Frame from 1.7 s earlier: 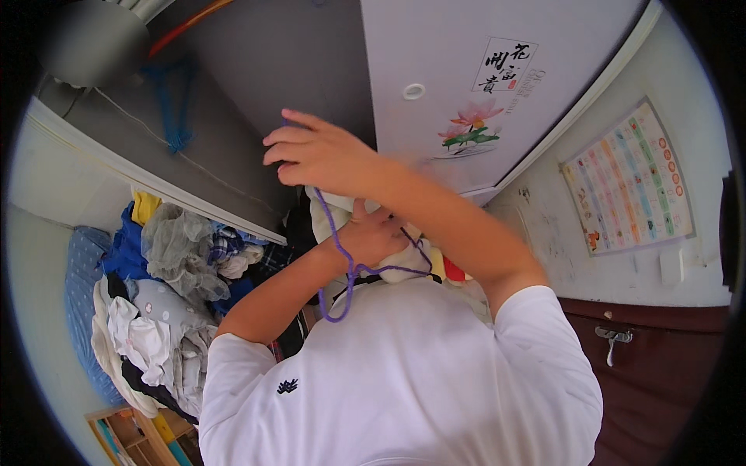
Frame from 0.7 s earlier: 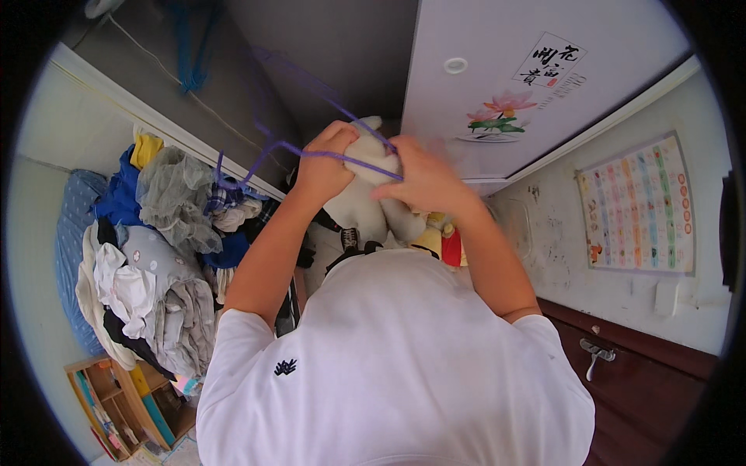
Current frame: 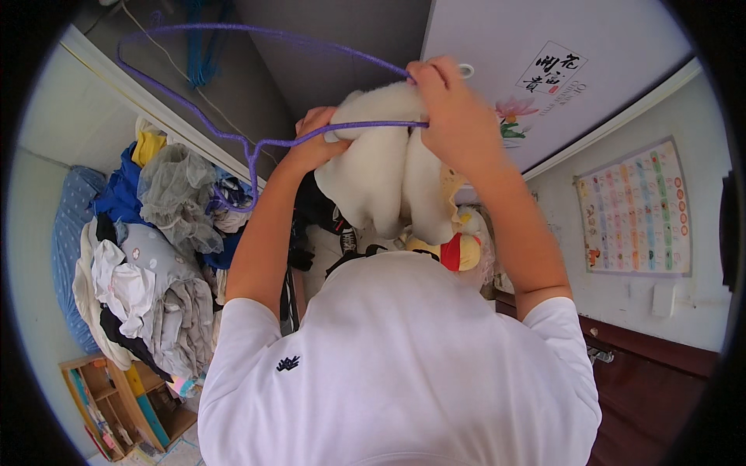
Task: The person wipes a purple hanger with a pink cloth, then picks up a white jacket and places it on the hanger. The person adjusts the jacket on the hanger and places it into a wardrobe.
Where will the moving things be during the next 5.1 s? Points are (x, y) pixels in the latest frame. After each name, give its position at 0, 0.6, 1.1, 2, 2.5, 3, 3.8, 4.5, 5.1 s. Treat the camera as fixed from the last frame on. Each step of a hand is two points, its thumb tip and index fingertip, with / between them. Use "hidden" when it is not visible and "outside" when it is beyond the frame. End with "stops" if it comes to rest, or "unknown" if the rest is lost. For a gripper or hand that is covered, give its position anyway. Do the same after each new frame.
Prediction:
purple hanger: (259, 134) (228, 39) (329, 142) (384, 165) (324, 124) (317, 109) (265, 93) (273, 82) (342, 92)
beige jacket with white fleece lining: (385, 163) (396, 132) (343, 163) (299, 169) (315, 161) (317, 141) (294, 142) (354, 110) (379, 98)
left hand: (350, 140)/(343, 114) (317, 101)/(301, 68) (281, 130)/(280, 112) (276, 118)/(269, 96) (290, 108)/(287, 86) (299, 112)/(280, 53) (246, 95)/(236, 62) (259, 89)/(238, 66) (318, 89)/(304, 74)
right hand: (428, 105)/(414, 74) (499, 45)/outside (460, 156)/(458, 131) (464, 214)/(465, 240) (394, 197)/(391, 227) (388, 178)/(386, 203) (388, 170)/(396, 135) (471, 43)/(473, 10) outside

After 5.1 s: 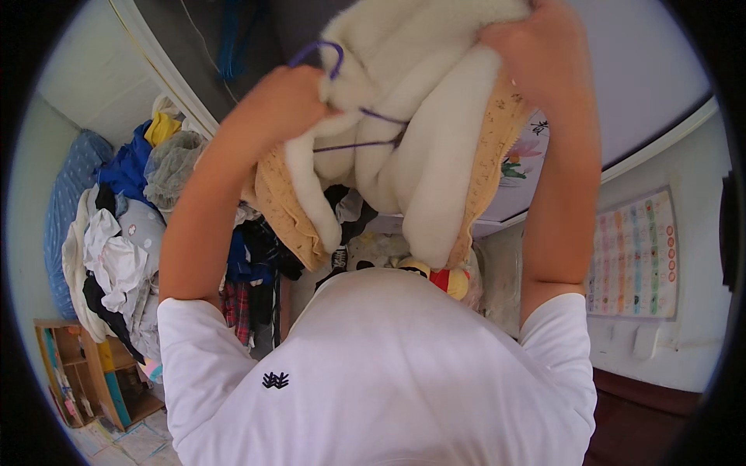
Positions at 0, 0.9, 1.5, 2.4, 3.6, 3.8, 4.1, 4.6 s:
purple hanger: (364, 112) (255, 38) (267, 58) (177, 18) (329, 13) outside (335, 9) outside
beige jacket with white fleece lining: (396, 122) (321, 131) (329, 140) (329, 139) (335, 133) (339, 127) (352, 137) (358, 118)
left hand: (341, 105)/(330, 88) (264, 78)/(255, 55) (280, 78)/(259, 56) (232, 73)/(214, 41) (287, 55)/(279, 24) (307, 115)/(305, 83) (280, 108)/(277, 76) (335, 49)/(342, 25)
right hand: (479, 26)/outside (407, 110)/(396, 73) (405, 131)/(406, 111) (416, 121)/(434, 115) (394, 94)/(403, 74) (396, 97)/(400, 82) (400, 120)/(410, 102) (421, 117)/(414, 118)

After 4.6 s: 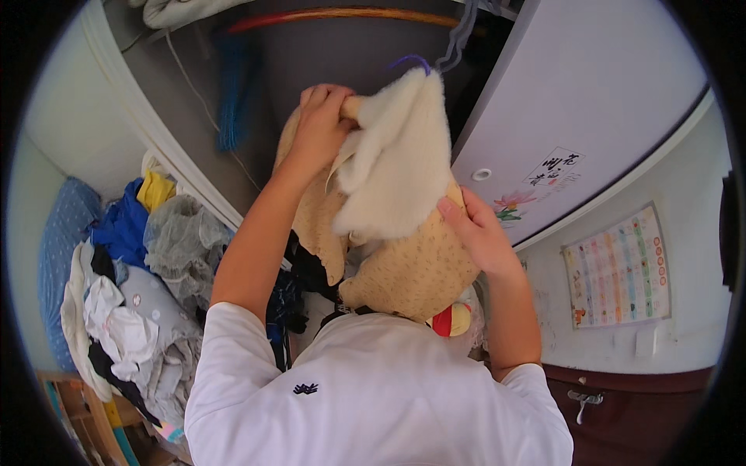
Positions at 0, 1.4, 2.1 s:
beige jacket with white fleece lining: (379, 198) (435, 105) (443, 97)
left hand: (346, 120)/(352, 94) (441, 164)/(445, 132) (460, 157)/(470, 149)
right hand: (444, 200)/(433, 196) (461, 103)/(465, 107) (404, 146)/(416, 115)

